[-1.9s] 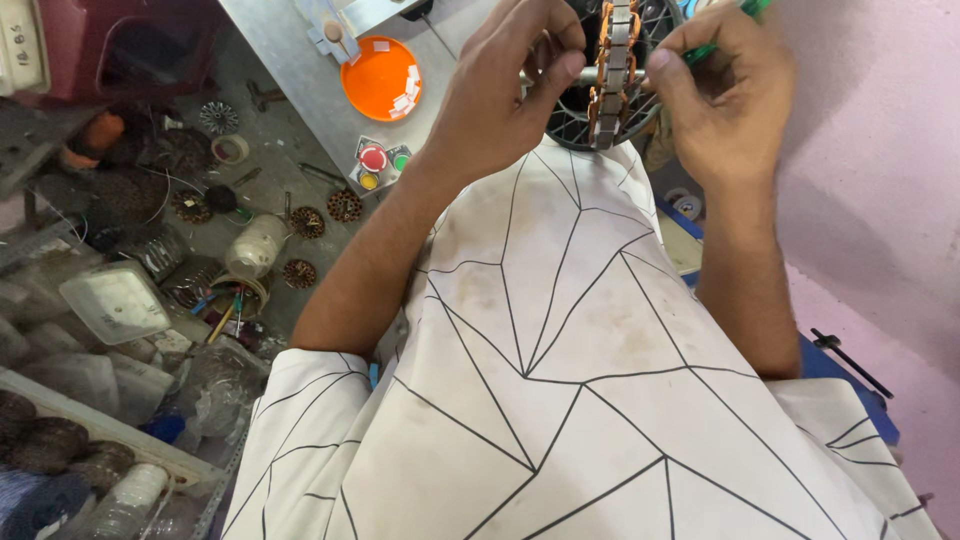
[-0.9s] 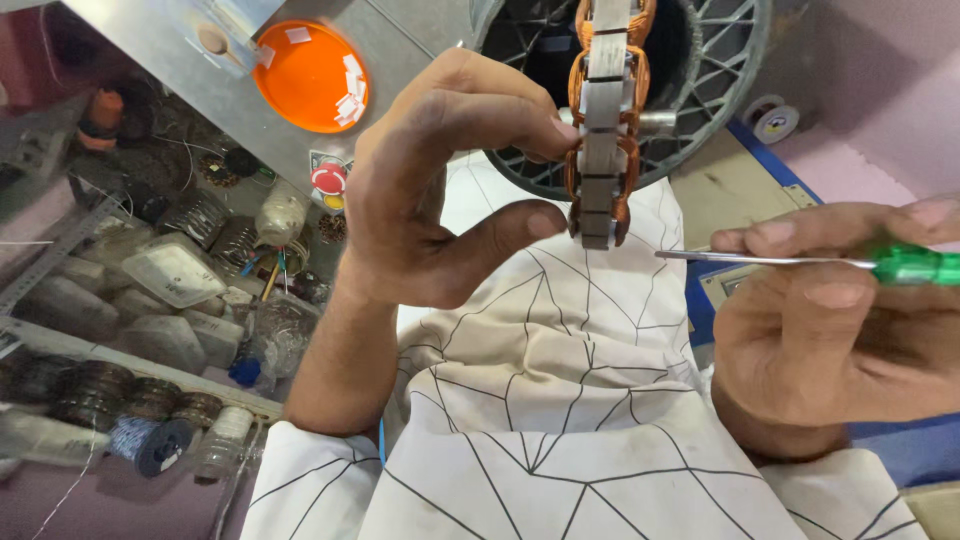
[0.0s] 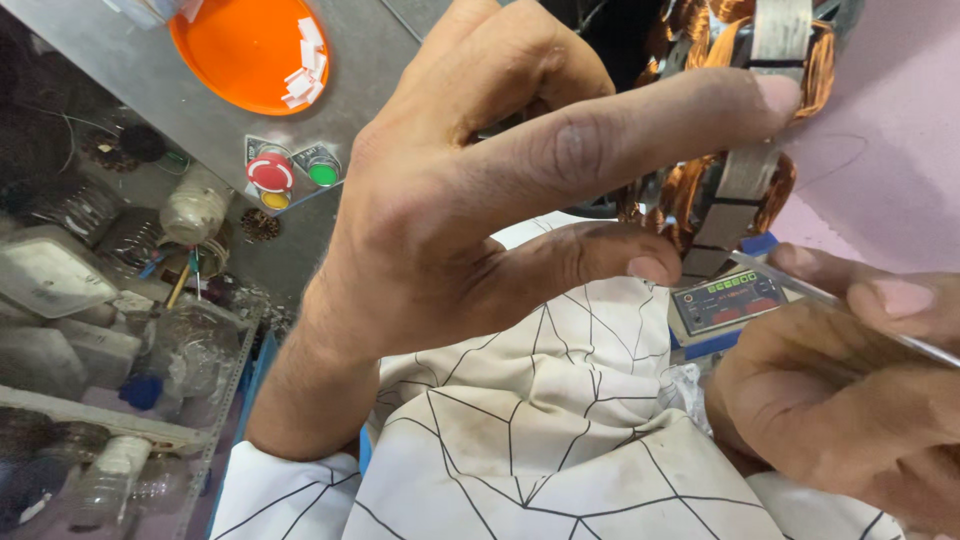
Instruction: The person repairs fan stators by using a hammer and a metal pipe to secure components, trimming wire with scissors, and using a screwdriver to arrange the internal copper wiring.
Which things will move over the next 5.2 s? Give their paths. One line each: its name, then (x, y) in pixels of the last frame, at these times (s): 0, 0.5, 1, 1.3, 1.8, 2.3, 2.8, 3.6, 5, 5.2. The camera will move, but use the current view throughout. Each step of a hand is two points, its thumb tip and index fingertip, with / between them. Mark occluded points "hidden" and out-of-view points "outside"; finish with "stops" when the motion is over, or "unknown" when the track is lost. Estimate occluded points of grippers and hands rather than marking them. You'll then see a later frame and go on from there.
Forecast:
fan stator with copper coils: (732, 127) (672, 165) (649, 173) (651, 171) (657, 169) (659, 176) (698, 195) (777, 69) (953, 251) (818, 287)
green-handled screwdriver: (878, 324) (860, 370) (866, 358) (864, 398) (856, 415) (864, 387) (875, 350) (922, 293) outside outside
left hand: (663, 302)/(706, 128) (623, 323)/(664, 169) (618, 318)/(644, 184) (627, 321)/(636, 191) (602, 294)/(647, 205) (572, 242)/(610, 170) (653, 295)/(731, 175) (742, 172)/(871, 57) (885, 456)/outside (801, 355)/outside
right hand: (870, 327)/(949, 365) (807, 361)/(906, 440) (800, 316)/(886, 402) (810, 320)/(885, 380) (797, 343)/(881, 376) (726, 408)/(777, 404) (766, 359)/outside (913, 313)/(940, 302) (936, 289)/outside outside

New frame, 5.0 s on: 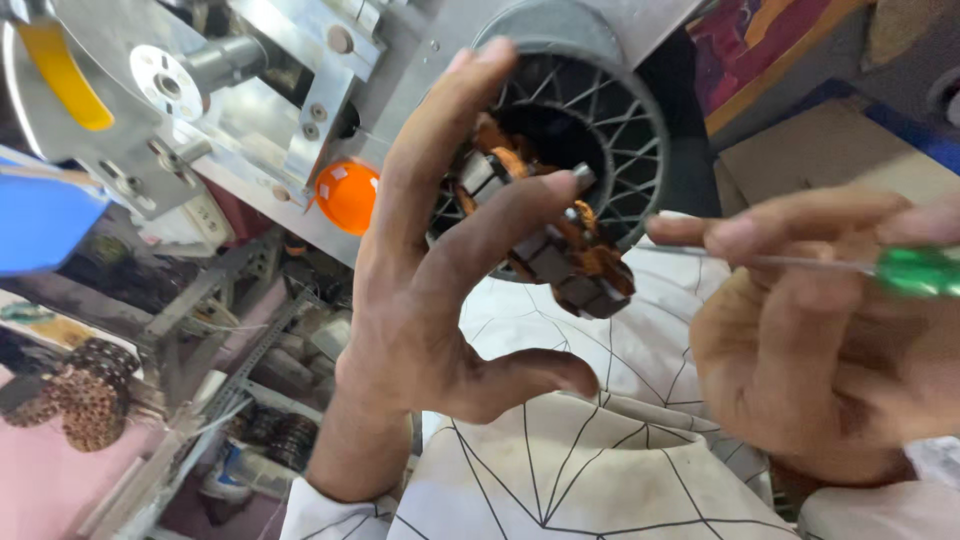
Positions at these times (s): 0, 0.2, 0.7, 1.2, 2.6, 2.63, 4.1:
fan stator with copper coils: (540, 222) (530, 253) (222, 175) (212, 75) (213, 40) (206, 35) (240, 120)
green-handled screwdriver: (847, 266) (819, 164) (701, 136) hidden hidden hidden hidden
left hand: (609, 357)/(558, 179) (617, 309)/(520, 198) (356, 215)/(98, 148) (278, 123)/(193, 62) (237, 76)/(200, 9) (235, 77)/(193, 10) (370, 177)/(168, 168)
right hand: (787, 250)/outside (761, 207)/outside (642, 159)/(880, 34) (454, 26)/outside (422, 46)/outside (419, 41)/outside (552, 214)/(570, 145)

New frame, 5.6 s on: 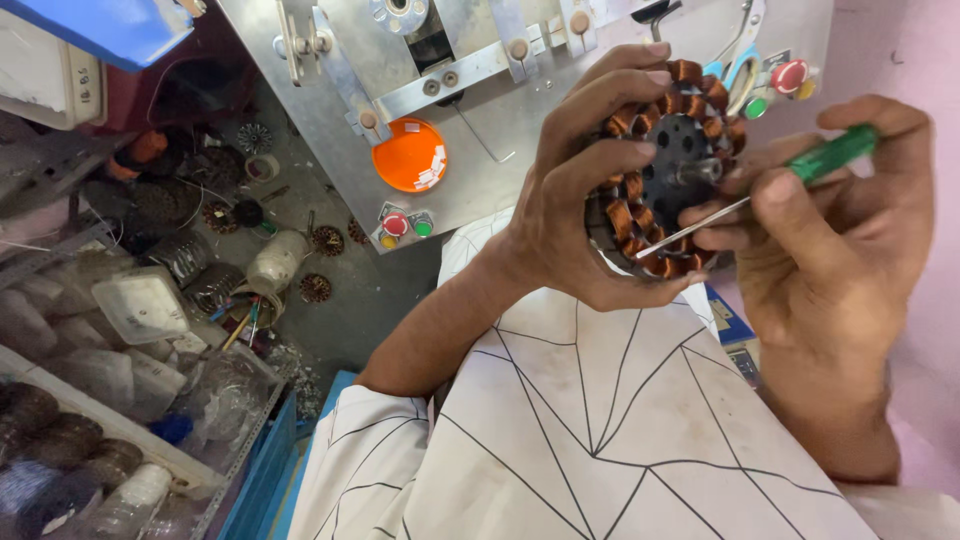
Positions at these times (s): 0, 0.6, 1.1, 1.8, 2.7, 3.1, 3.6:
fan stator with copper coils: (667, 171) (756, 221) (756, 215) (754, 205) (756, 217) (768, 211) (760, 201)
green-handled screwdriver: (765, 191) (852, 235) (855, 238) (900, 283) hidden hidden hidden
left hand: (713, 259)/(643, 151) (751, 273)/(806, 180) (740, 259)/(800, 173) (737, 255)/(801, 146) (743, 278)/(792, 152) (745, 273)/(788, 136) (775, 247)/(832, 207)
right hand: (783, 171)/(835, 118) (765, 252)/(784, 248) (789, 247)/(811, 245) (771, 255)/(784, 240) (780, 233)/(804, 226) (798, 226)/(795, 213) (766, 200)/(779, 194)

